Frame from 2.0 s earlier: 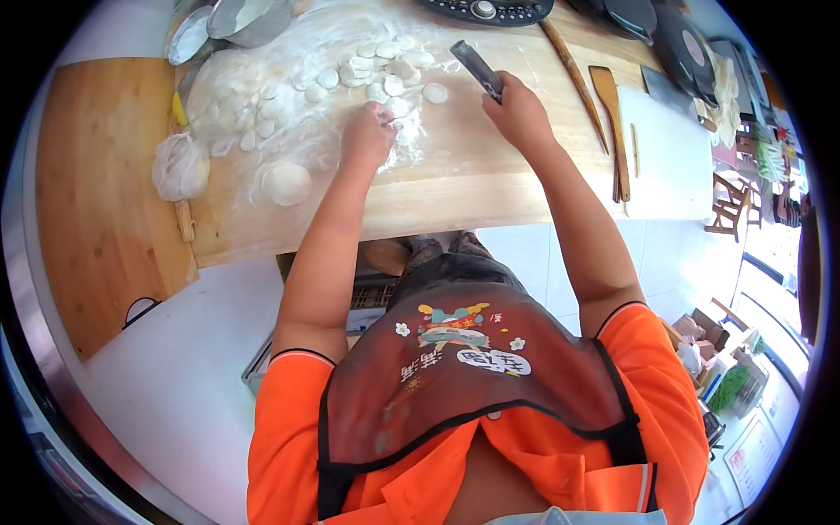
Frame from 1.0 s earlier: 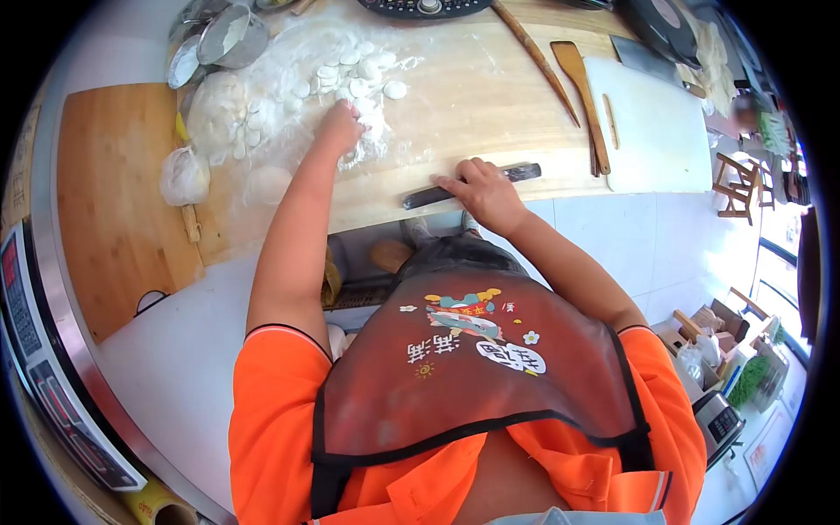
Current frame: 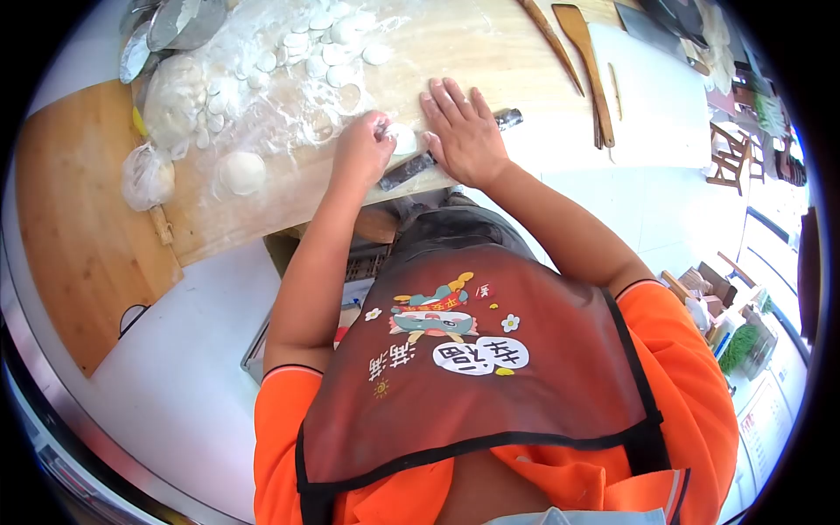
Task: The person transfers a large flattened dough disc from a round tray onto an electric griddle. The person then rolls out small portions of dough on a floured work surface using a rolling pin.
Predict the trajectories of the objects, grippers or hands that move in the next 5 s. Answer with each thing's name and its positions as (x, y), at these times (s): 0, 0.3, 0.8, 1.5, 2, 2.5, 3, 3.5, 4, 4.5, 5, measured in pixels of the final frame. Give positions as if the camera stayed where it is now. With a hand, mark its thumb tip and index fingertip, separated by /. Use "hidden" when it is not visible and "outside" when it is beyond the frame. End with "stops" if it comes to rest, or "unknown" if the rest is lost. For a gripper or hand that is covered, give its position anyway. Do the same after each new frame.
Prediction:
dark rolling pin: (451, 148) (438, 119) (438, 124) (445, 145) (443, 140) (442, 141) (440, 143) (441, 147) (440, 151) (434, 162) (431, 167)
stacked pair of dough wrappers: (402, 139) (390, 132) (386, 134) (391, 142) (391, 138) (391, 137) (389, 139) (387, 140) (384, 146) (382, 151) (370, 158)
left hand: (396, 137)/(387, 124) (381, 130)/(376, 115) (380, 130)/(374, 123) (378, 144)/(372, 136) (375, 142)/(369, 135) (374, 143)/(373, 133) (369, 140)/(365, 130) (366, 140)/(364, 135) (365, 146)/(362, 140) (361, 149)/(358, 143) (350, 158)/(344, 155)
right hand: (429, 133)/(427, 95) (393, 81)/(395, 47) (396, 87)/(403, 49) (416, 125)/(421, 86) (413, 117)/(416, 78) (413, 117)/(411, 82) (415, 119)/(418, 83) (417, 128)/(422, 89) (418, 136)/(421, 97) (409, 155)/(414, 114) (398, 159)/(409, 113)

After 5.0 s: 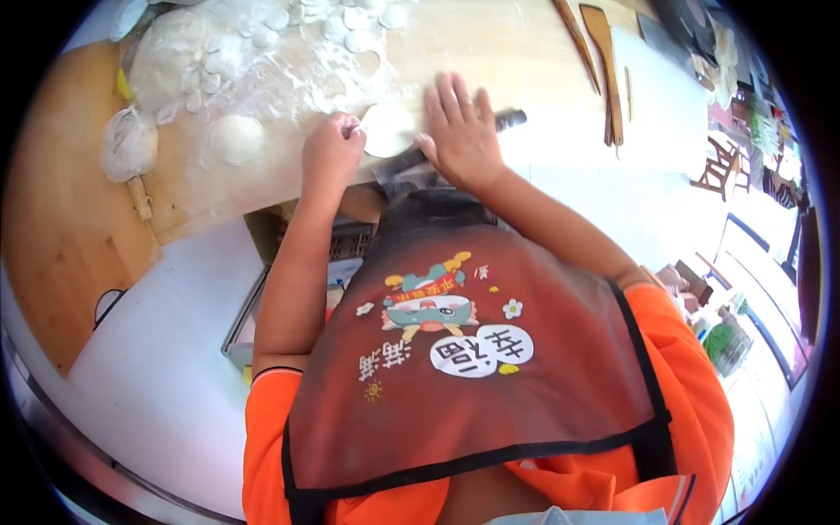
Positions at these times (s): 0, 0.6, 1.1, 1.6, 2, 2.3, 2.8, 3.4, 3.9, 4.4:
dark rolling pin: (451, 146) (416, 110) (487, 90) (375, 119) (384, 104) (450, 45) (413, 25) (407, 60) (451, 61) (507, 90)
stacked pair of dough wrappers: (387, 130) (390, 120) (388, 103) (322, 141) (251, 136) (245, 136) (237, 137) stops
small white dough disc: (392, 16) (392, 16) (392, 16) (392, 16) (392, 16) (392, 16) (389, 42) (384, 76) (367, 87) (351, 99)
left hand: (364, 129)/(355, 125) (379, 109)/(385, 104) (355, 116)/(362, 100) (310, 149)/(301, 129) (242, 146)/(236, 119) (267, 107)/(264, 81) (367, 107)/(363, 68) (293, 95)/(286, 75) (379, 123)/(362, 85) (339, 102)/(330, 92)
right hand: (417, 134)/(433, 88) (408, 127)/(417, 103) (455, 78)/(450, 72) (330, 124)/(337, 118) (349, 111)/(351, 102) (421, 34)/(427, 28) (395, 34)/(410, 22) (383, 74)/(398, 64) (420, 58)/(434, 57) (484, 84)/(490, 82)

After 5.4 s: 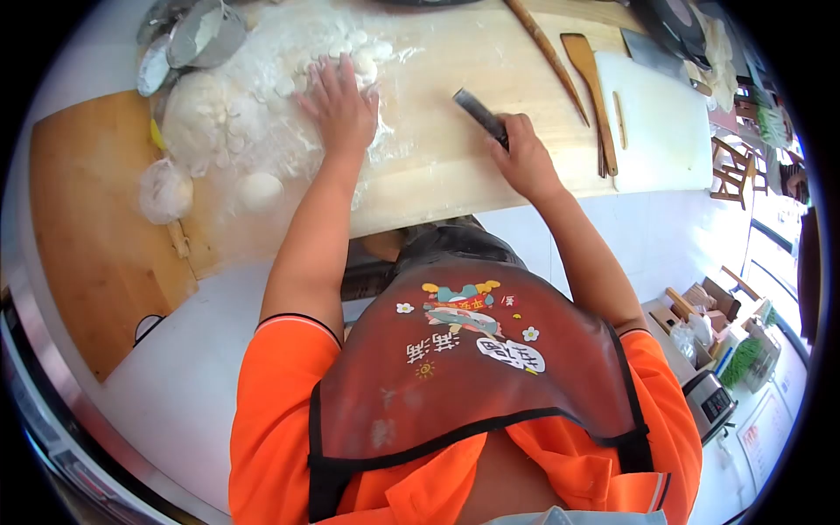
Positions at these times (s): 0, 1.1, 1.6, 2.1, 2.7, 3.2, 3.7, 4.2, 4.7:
dark rolling pin: (504, 136) (451, 175) (448, 174) (445, 174) (439, 163) (438, 160) (438, 161) (440, 171) (440, 176)
small white dough disc: hidden (403, 164) (398, 169) (394, 171) (387, 169) (388, 167) (388, 169) (391, 172) (389, 178)
left hand: (369, 88)/(342, 59) (394, 165)/(387, 154) (386, 166)/(383, 156) (379, 169)/(376, 163) (374, 173)/(369, 166) (372, 170)/(370, 165) (371, 171)/(366, 166) (375, 178)/(368, 170) (374, 180)/(369, 174)
right hand: (492, 142)/(498, 120) (435, 162)/(434, 125) (431, 155)/(428, 118) (423, 151)/(428, 114) (408, 137)/(409, 102) (400, 128)/(404, 92) (401, 131)/(404, 96) (407, 145)/(409, 108) (407, 155)/(408, 118)

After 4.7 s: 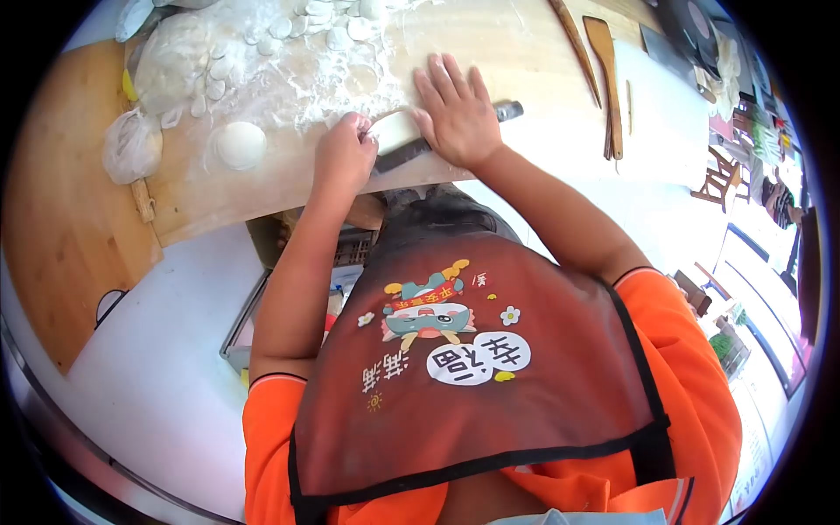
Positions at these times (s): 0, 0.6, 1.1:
dark rolling pin: (449, 135) (434, 131) (428, 139)
small white dough disc: (392, 131) (375, 140) (366, 141)
left hand: (372, 134)/(367, 127) (358, 142)/(352, 139) (350, 153)/(342, 153)
right hand: (415, 108)/(420, 69) (394, 92)/(406, 54) (385, 129)/(388, 89)

